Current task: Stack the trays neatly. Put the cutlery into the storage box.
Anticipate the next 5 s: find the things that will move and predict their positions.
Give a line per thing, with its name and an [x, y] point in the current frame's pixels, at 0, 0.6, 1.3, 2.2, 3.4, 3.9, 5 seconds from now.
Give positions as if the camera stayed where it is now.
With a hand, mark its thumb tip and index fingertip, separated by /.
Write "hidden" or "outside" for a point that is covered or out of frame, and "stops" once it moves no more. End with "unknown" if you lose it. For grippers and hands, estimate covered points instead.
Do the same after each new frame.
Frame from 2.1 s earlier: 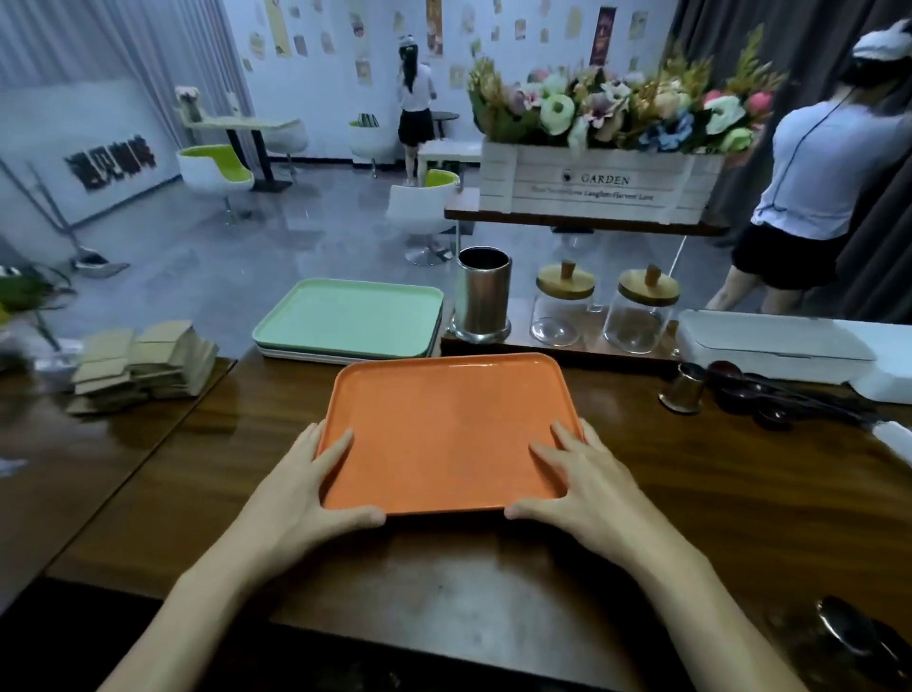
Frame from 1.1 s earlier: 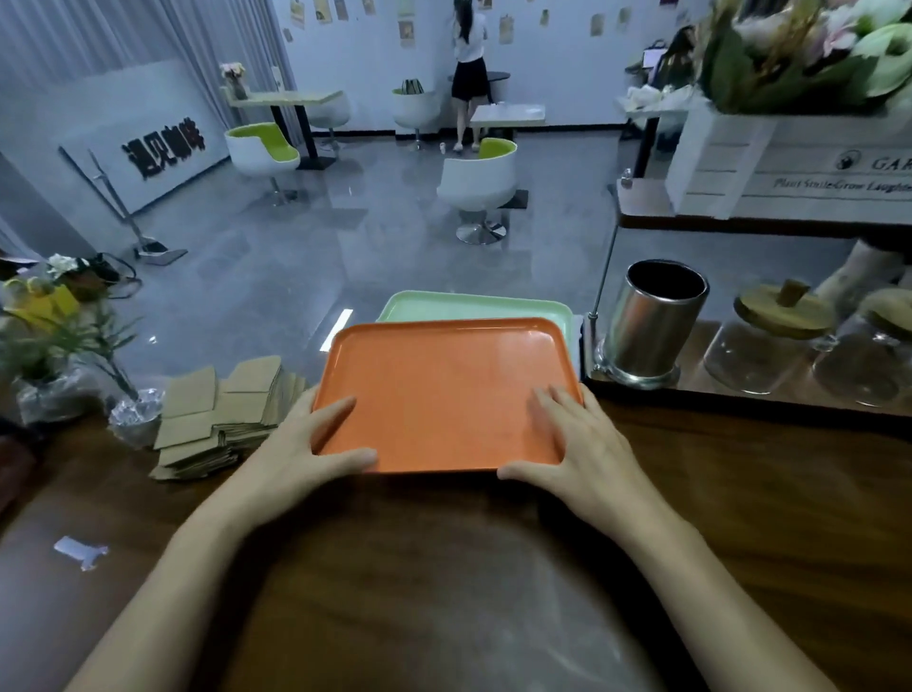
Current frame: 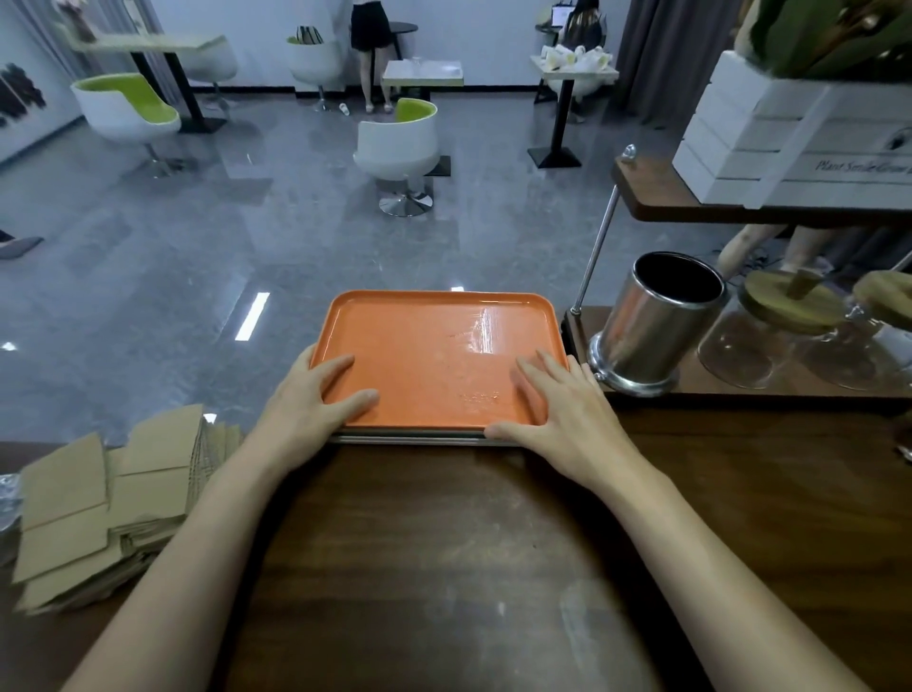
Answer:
left hand: [376, 388]/[349, 351] [419, 389]/[408, 346] [561, 459]/[553, 395] outside outside outside outside
right hand: [484, 424]/[520, 351] [470, 390]/[486, 347] [607, 471]/[622, 406] outside outside outside outside

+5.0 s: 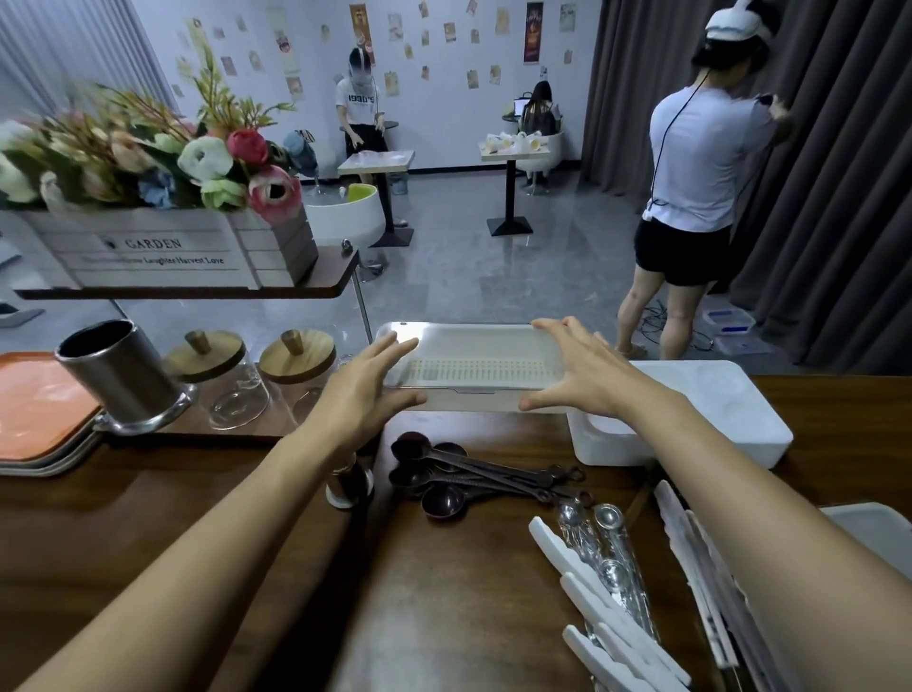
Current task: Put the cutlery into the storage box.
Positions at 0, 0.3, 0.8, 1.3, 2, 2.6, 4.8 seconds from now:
white storage box with clear hinged lid: [475, 365] [459, 403] [380, 541] [237, 637] [227, 634] [219, 655] hidden
left hand: [426, 394]/[415, 334] [397, 440]/[379, 364] [276, 642]/[278, 545] outside/[110, 662] outside outside unknown
right hand: [517, 404]/[532, 322] [514, 454]/[529, 349] [448, 631]/[464, 474] outside/[314, 570] outside/[296, 625] outside/[279, 662] unknown

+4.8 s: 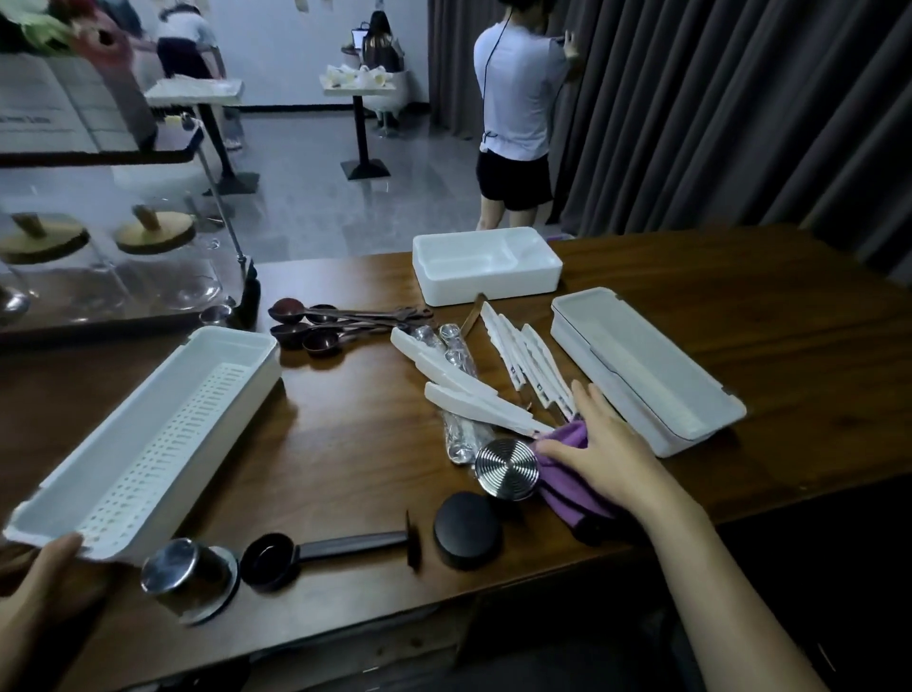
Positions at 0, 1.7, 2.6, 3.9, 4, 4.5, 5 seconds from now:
white storage box with clear hinged lid: hidden [157, 443] [159, 442] [107, 461] [113, 455] [133, 434] [119, 439]
white plastic tongs: [467, 388] [459, 377] [445, 371] [165, 390] [161, 412] [133, 436] [191, 410]

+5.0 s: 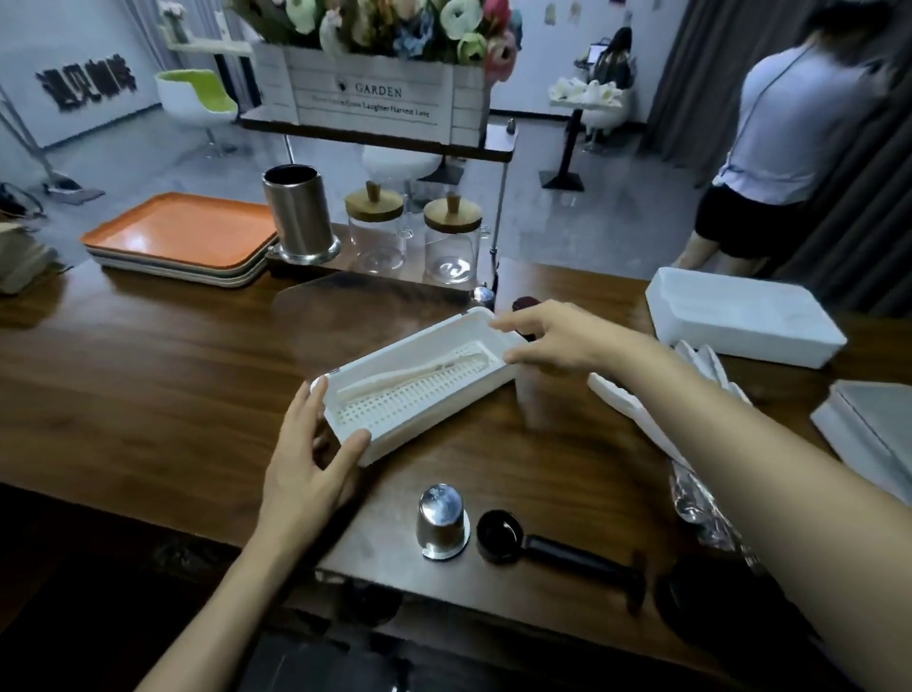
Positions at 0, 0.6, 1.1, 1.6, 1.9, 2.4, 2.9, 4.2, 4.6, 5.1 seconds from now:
white storage box with clear hinged lid: [420, 384] [436, 380] [439, 374] [474, 385] [469, 390] [458, 397] [459, 395] [480, 393] stops
white plastic tongs: hidden hidden hidden hidden hidden hidden [718, 394] [719, 404] [693, 406] [585, 350]
left hand: [361, 432]/[327, 373] [456, 423]/[449, 365] [471, 408]/[463, 375] [462, 422]/[501, 390] [446, 421]/[452, 392] [419, 431]/[362, 356] [419, 437]/[357, 352] [430, 438]/[390, 358] [427, 439]/[390, 358] [427, 438]/[377, 354]
right hand: [502, 356]/[487, 320] [703, 451]/[734, 411] [705, 443]/[736, 419] [676, 425]/[712, 397] [672, 417]/[710, 389] [703, 416]/[715, 401] [699, 432]/[755, 391] [689, 476]/[755, 407] [711, 440]/[771, 385] [600, 372]/[590, 340]

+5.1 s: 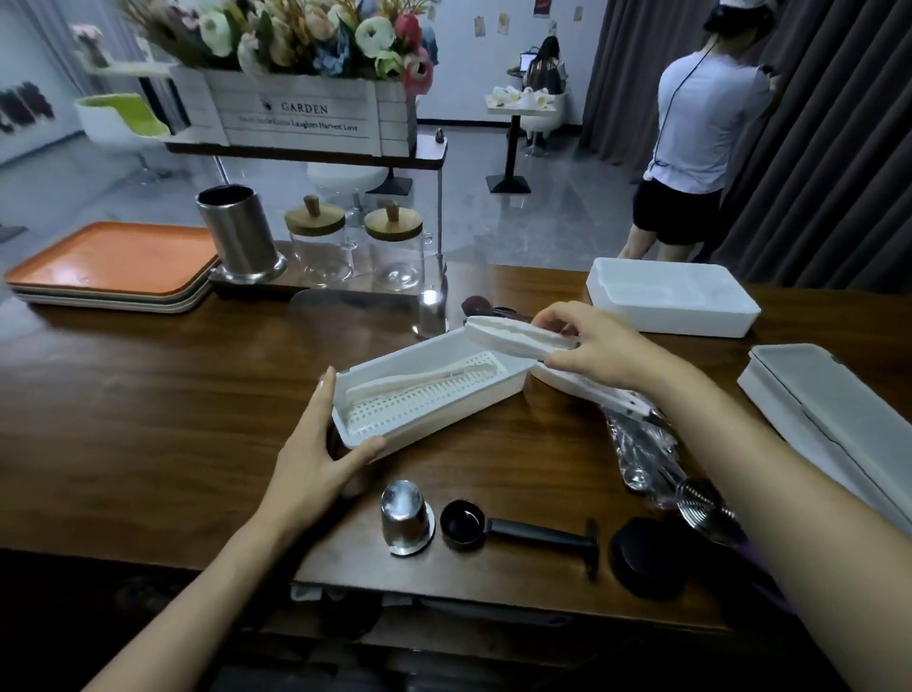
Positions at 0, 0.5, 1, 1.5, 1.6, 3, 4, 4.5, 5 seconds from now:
white plastic tongs: [527, 340] [388, 357] [403, 396] [410, 390] [420, 390] stops
white plastic tongs: [596, 392] [596, 392] [596, 392] [596, 392] [596, 392] [596, 392] [624, 395] [636, 372] [530, 341]
left hand: [383, 438]/[329, 363] [384, 433]/[319, 362] [383, 435]/[320, 362] [378, 437]/[320, 363] [376, 438]/[320, 364] [512, 422]/[498, 368] [517, 425]/[497, 367] [515, 422]/[494, 363] [414, 406]/[381, 347]
right hand: [543, 358]/[531, 330] [409, 373]/[391, 352] [419, 403]/[409, 383] [460, 371]/[448, 360] [505, 360]/[496, 351] [618, 379]/[627, 348] [613, 428]/[635, 392] [653, 394]/[664, 367] [566, 345]/[557, 335]

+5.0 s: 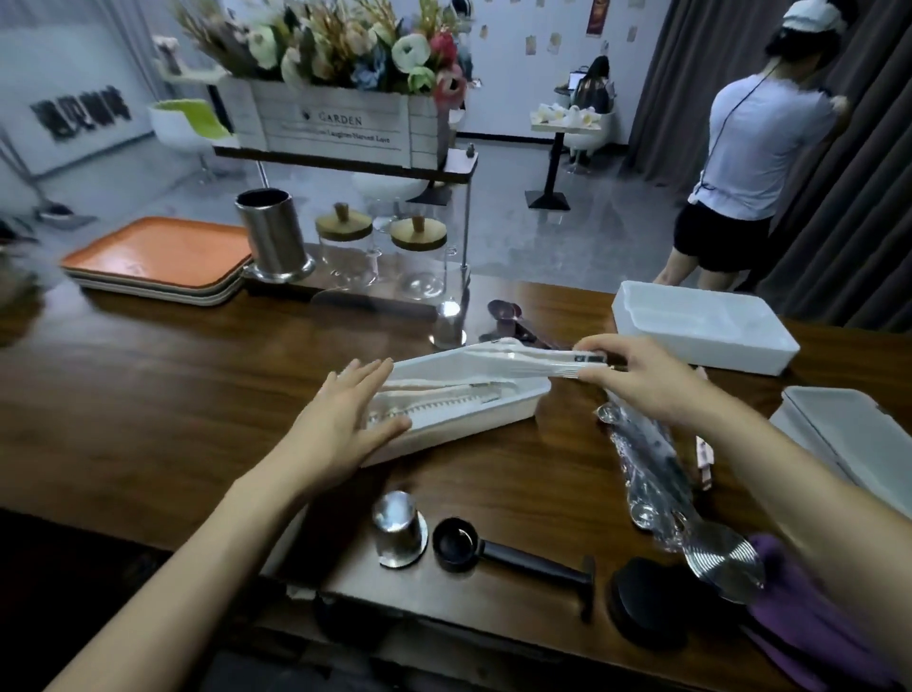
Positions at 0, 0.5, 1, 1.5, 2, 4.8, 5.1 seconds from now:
white storage box with clear hinged lid: [449, 401] [423, 398] [421, 403] [426, 405] [429, 405] [443, 406] [439, 409]
white plastic tongs: [534, 361] [423, 395] [406, 402] [408, 396] [408, 399] [441, 406] [441, 406]
white plastic tongs: [703, 442] [703, 442] [703, 442] [703, 442] [703, 442] [676, 367] [467, 350]
left hand: [414, 417]/[389, 355] [357, 443]/[339, 370] [347, 443]/[332, 372] [347, 444]/[336, 375] [350, 443]/[335, 375] [360, 431]/[349, 364] [356, 424]/[337, 359]
right hand: [576, 368]/[568, 357] [477, 404]/[468, 385] [421, 424]/[425, 385] [422, 422]/[445, 411] [425, 405]/[424, 380] [654, 385]/[669, 358] [483, 371]/[478, 342]

